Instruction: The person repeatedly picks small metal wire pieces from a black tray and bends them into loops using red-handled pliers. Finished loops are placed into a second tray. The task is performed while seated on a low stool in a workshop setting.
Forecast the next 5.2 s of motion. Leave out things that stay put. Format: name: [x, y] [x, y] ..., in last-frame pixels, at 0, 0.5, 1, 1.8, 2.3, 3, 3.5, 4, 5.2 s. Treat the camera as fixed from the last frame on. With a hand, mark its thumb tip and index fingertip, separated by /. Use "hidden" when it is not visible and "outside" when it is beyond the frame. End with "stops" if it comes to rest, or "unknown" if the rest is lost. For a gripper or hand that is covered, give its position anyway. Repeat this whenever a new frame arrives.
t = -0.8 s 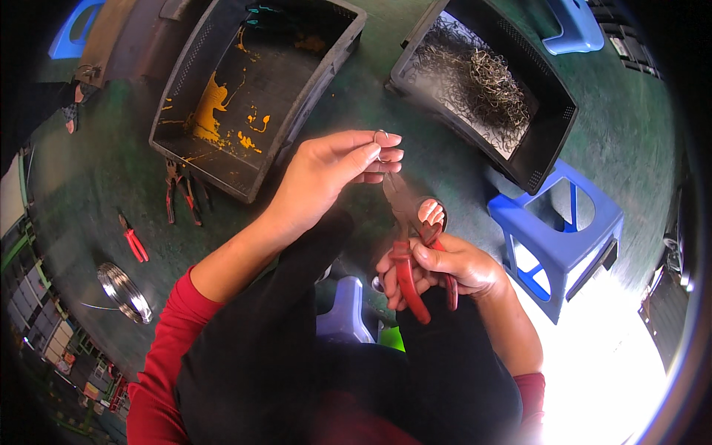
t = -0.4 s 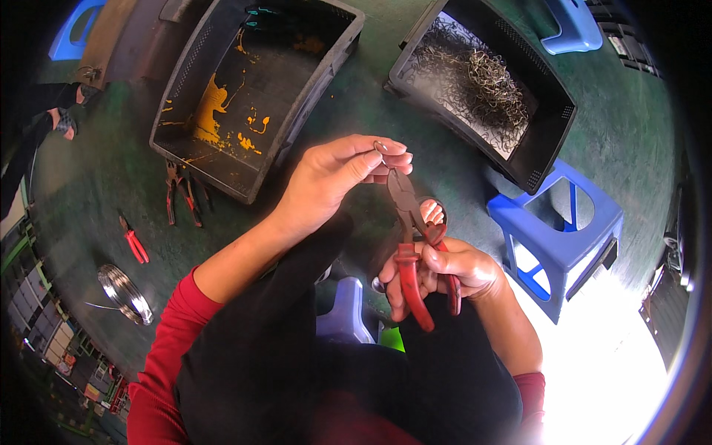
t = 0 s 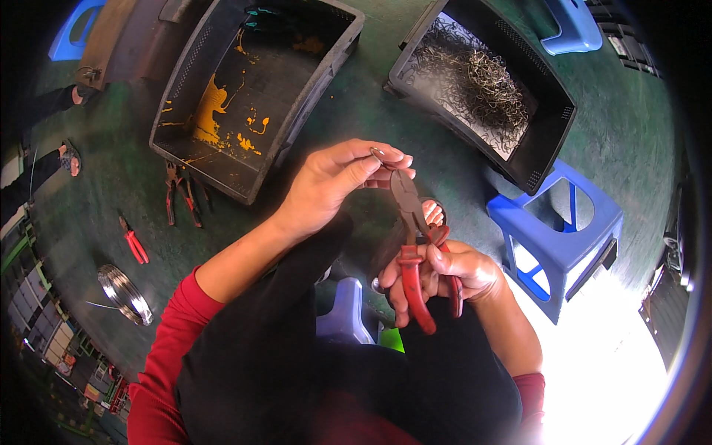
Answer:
red-handled pliers: [421, 240] [414, 240] [428, 219] [429, 216] [433, 218] [428, 210] [427, 203] [430, 208] [427, 211]
left hand: [371, 159]/[397, 157] [373, 160]/[398, 159] [352, 123]/[387, 141] [374, 158]/[388, 165] [378, 174]/[399, 172] [379, 185]/[394, 182] [381, 174]/[394, 175] [376, 153]/[395, 155] [376, 159]/[398, 159]
right hand: [432, 247]/[382, 279] [421, 252]/[367, 268] [409, 236]/[407, 244] [417, 235]/[415, 215] [416, 231]/[417, 226] [421, 217]/[430, 207] [418, 218]/[425, 205] [423, 221]/[429, 200] [419, 224]/[429, 204]

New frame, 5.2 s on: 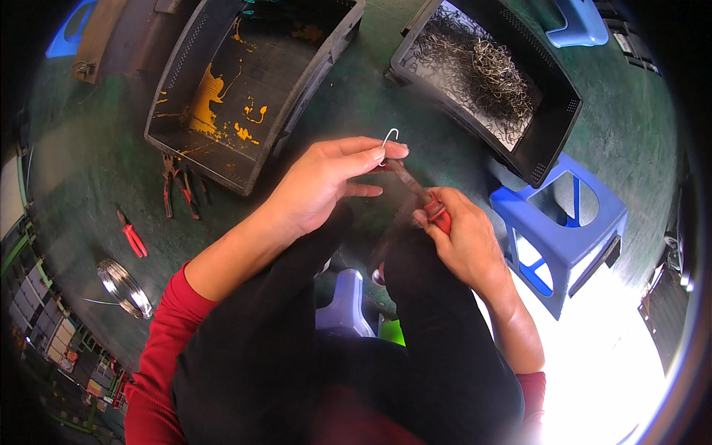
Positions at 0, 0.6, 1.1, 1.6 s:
red-handled pliers: [429, 202] [425, 206] [425, 212] [427, 218]
small bent metal wire piece: [385, 141] [394, 149] [398, 149] [390, 154]
left hand: [376, 147]/[400, 148] [393, 145]/[418, 151] [396, 143]/[425, 152] [379, 148]/[404, 136]
right hand: [421, 216]/[431, 195] [417, 218]/[429, 205] [409, 223]/[417, 226] [416, 230]/[413, 235]

